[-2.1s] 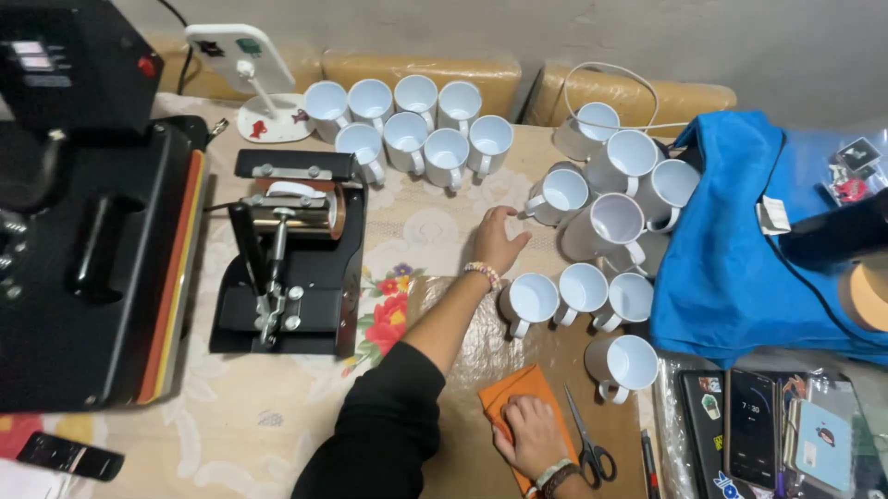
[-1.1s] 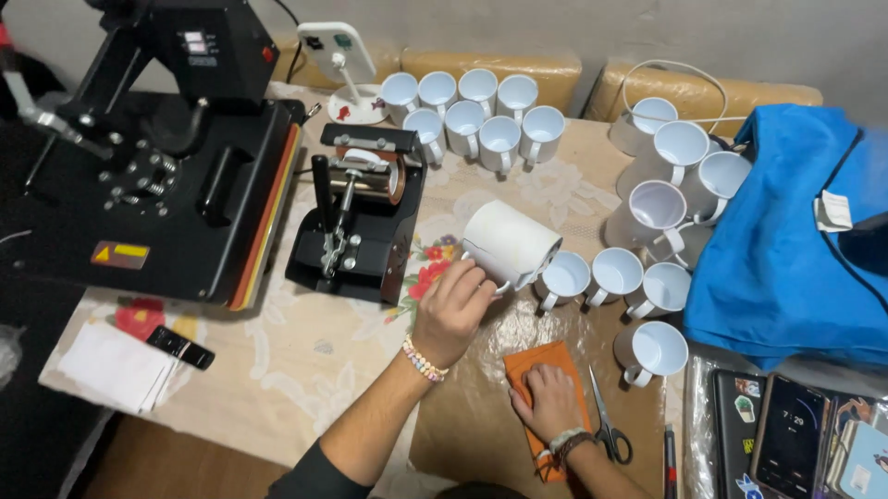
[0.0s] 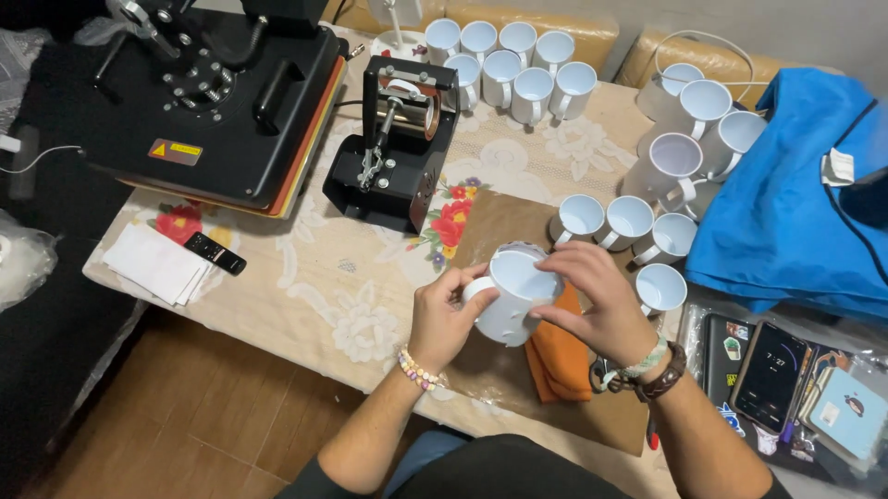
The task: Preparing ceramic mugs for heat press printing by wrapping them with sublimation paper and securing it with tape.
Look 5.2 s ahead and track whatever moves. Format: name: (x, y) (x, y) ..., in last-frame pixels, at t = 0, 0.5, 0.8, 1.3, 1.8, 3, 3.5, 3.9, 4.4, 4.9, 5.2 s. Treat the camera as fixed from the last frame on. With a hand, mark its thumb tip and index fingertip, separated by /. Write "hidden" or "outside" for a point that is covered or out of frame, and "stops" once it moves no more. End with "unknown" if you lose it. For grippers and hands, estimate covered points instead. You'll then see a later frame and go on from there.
white ceramic mug: (515, 294) (463, 291) (444, 297) (443, 299) (422, 319) (395, 293) (413, 292) (416, 273) (416, 270) (403, 265) (407, 265)
printed sublimation paper strip: (511, 309) (465, 287) (434, 271) (476, 277) (458, 287) (397, 288) (402, 307) (413, 287) (429, 269) (477, 281) (446, 240)
left hand: (497, 289)/(477, 293) (460, 337)/(455, 340) (412, 312)/(410, 309) (409, 298)/(414, 285) (387, 320)/(383, 306) (392, 314)/(395, 323) (423, 306)/(402, 295) (422, 263)/(403, 272) (420, 257)/(404, 264) (399, 234)/(391, 243) (404, 236)/(398, 246)
right hand: (530, 311)/(537, 263) (509, 303)/(502, 269) (526, 319)/(539, 272) (482, 338)/(511, 276) (451, 361)/(491, 270) (425, 316)/(415, 303) (456, 273)/(463, 247) (438, 303)/(441, 274) (435, 292)/(430, 290) (519, 305)/(512, 304) (548, 293)/(575, 260)

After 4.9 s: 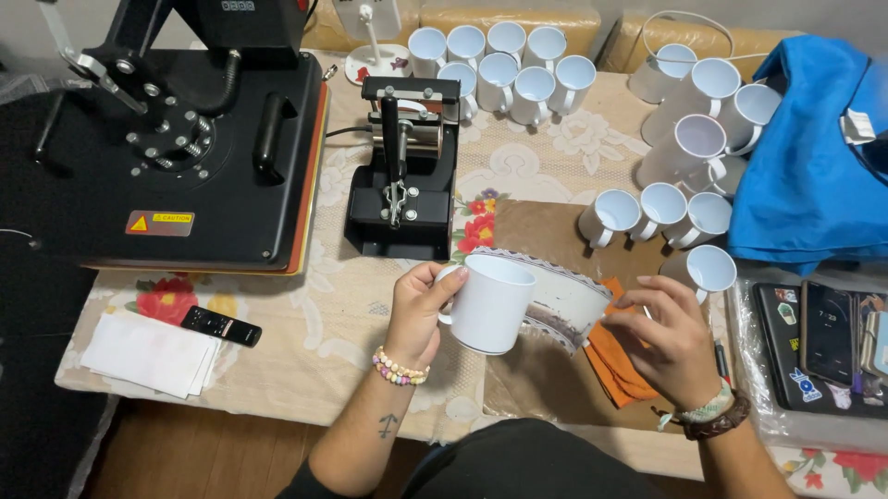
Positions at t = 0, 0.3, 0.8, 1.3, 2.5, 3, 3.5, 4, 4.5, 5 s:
white ceramic mug: (490, 304) (496, 303) (531, 338) (577, 351) (572, 335) (583, 324) (573, 347) stops
printed sublimation paper strip: (563, 302) (533, 267) (546, 287) (516, 347) (495, 355) (517, 337) (484, 367) stops
left hand: (468, 268)/(458, 280) (476, 270)/(468, 281) (502, 295)/(501, 303) (516, 341)/(515, 330) (506, 339)/(500, 329) (491, 356)/(502, 335) (479, 361)/(484, 345) stops
right hand: (613, 318)/(607, 319) (627, 297)/(650, 258) (547, 326)/(560, 343) (585, 299)/(609, 330) (559, 299)/(592, 324) (586, 273)/(595, 304) (544, 306)/(579, 323) stops

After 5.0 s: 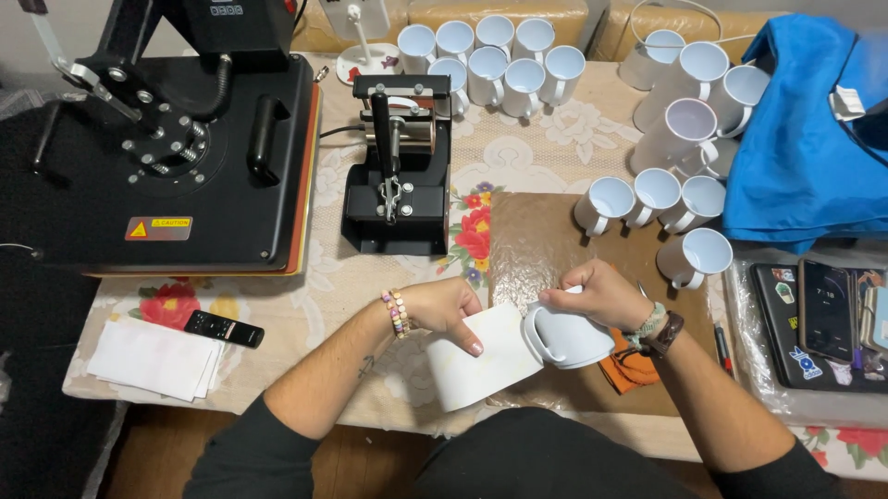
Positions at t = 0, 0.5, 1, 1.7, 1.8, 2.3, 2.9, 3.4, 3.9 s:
white ceramic mug: (570, 333) (610, 321) (592, 330) (539, 335) (514, 338) outside (456, 452) (411, 416) (427, 383)
printed sublimation paper strip: (483, 359) (438, 270) (420, 317) stops
orange cloth: (627, 365) (627, 365) (627, 365) (627, 365) (627, 365) (627, 365) (606, 327) (476, 380) (459, 466)
left hand: (478, 353)/(484, 336) (440, 300)/(438, 300) (518, 402)/(503, 339) (511, 391)/(496, 406) (489, 392)/(468, 410) outside outside (464, 478)/(458, 490) (449, 472)/(444, 472)
right hand: (542, 297)/(578, 308) (638, 231)/(640, 294) (655, 371)/(629, 369) (582, 331)/(604, 296) (581, 333)/(599, 301) outside (597, 325)/(611, 295) (498, 411)/(484, 395) (453, 471)/(432, 452)

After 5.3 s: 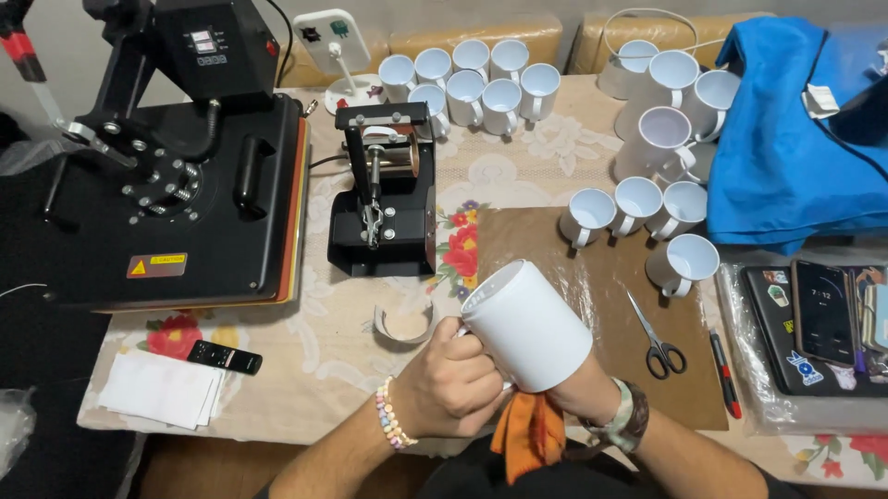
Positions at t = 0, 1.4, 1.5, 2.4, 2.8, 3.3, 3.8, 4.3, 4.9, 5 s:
white ceramic mug: (527, 326) (493, 357) (497, 364) (473, 370) (498, 386) (428, 334) (488, 386) (508, 293) stops
printed sublimation paper strip: (404, 333) (404, 333) (404, 333) (404, 333) (404, 333) (404, 333) (404, 333) (404, 333) (466, 356) (474, 355)
orange cloth: (529, 430) (524, 438) (525, 458) (545, 420) (572, 408) (594, 399) (536, 395) stops
left hand: (505, 379)/(471, 398) (472, 352)/(487, 309) (472, 373)/(493, 315) (425, 333)/(481, 322) (481, 380)/(480, 335) (374, 307)/(437, 286) (459, 336)/(509, 353) (435, 355)/(416, 332) (441, 372)/(442, 367) (446, 368)/(449, 363)
right hand: (538, 337)/(509, 316) (484, 363)/(476, 314) (483, 365)/(476, 316) (601, 494)/(562, 409) (510, 411)/(487, 373) (592, 349)/(583, 329) (519, 361)/(500, 345) (527, 309)/(526, 324) (506, 353)/(481, 312) (484, 374)/(477, 340)

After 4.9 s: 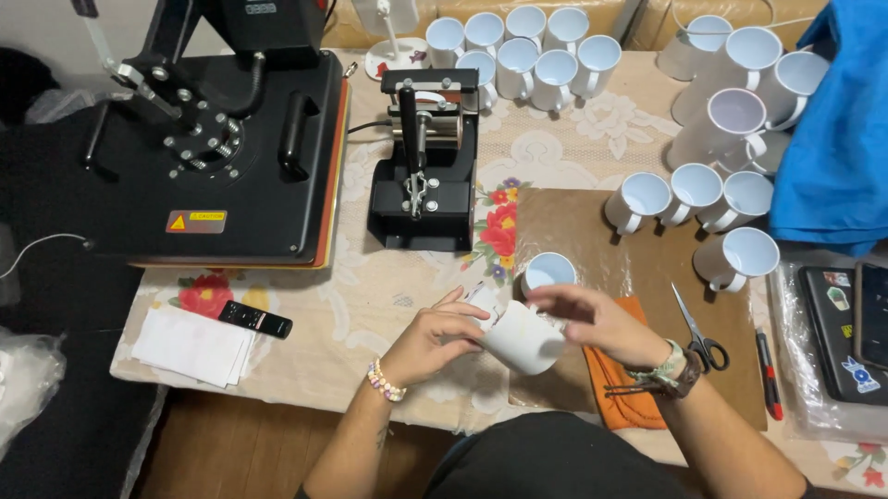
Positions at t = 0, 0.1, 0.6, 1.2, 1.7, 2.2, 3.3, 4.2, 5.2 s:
white ceramic mug: (548, 279) (548, 279) (548, 279) (548, 279) (548, 279) (548, 279) (582, 285) (538, 330) (572, 303)
printed sublimation paper strip: (518, 334) (524, 333) (536, 340) (560, 303) (511, 309) (537, 290) (479, 311) (514, 345) (500, 371)
left hand: (484, 349)/(486, 344) (490, 345)/(494, 340) (526, 353)/(522, 343) (458, 289)/(433, 271) (477, 301)/(485, 281) (518, 356)/(516, 312) (448, 336)/(440, 320) (497, 356)/(490, 338) (490, 361)/(490, 348)
right hand: (561, 333)/(529, 291) (531, 354)/(524, 320) (535, 349)/(540, 339) (579, 316)/(586, 310) (535, 366)/(526, 362) (552, 344)/(548, 344) (607, 284)/(609, 293) (563, 294)/(567, 301) (598, 282)/(594, 295)

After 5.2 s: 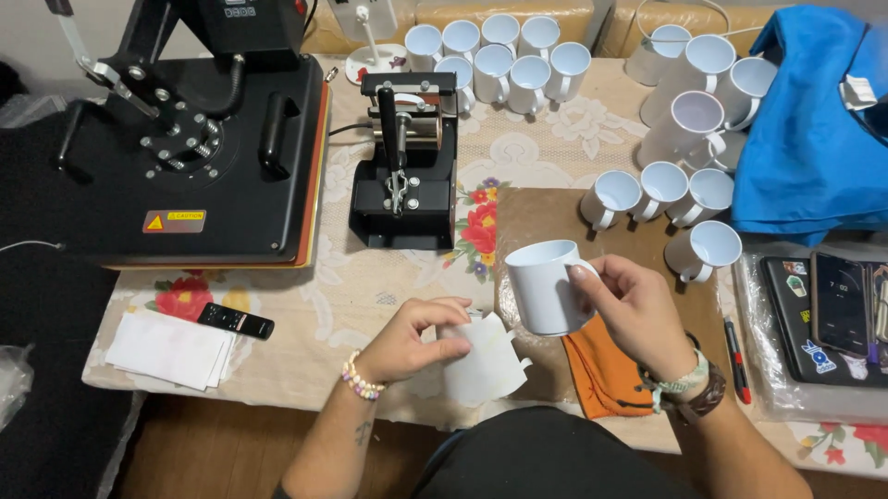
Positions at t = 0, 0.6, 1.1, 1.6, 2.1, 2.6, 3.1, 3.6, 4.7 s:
white ceramic mug: (548, 287) (529, 313) (522, 309) (534, 315) (523, 300) (506, 274) (495, 278) (514, 299) (520, 322)
printed sublimation paper strip: (481, 359) (487, 326) (493, 315) (472, 311) (469, 305) (495, 288) (483, 291) (487, 305) (493, 328)
left hand: (472, 350)/(471, 337) (493, 317)/(512, 291) (487, 307)/(497, 281) (445, 312)/(448, 310) (451, 298)/(440, 309) (465, 272)/(478, 223) (480, 278)/(492, 238) (474, 276)/(528, 259) (482, 297)/(558, 256)
right hand: (573, 269)/(570, 282) (556, 295)/(547, 307) (528, 333)/(530, 307) (576, 327)/(569, 289) (549, 327)/(557, 272) (523, 302)/(538, 255) (510, 309)/(544, 237) (526, 345)/(576, 244) (534, 378)/(613, 292)

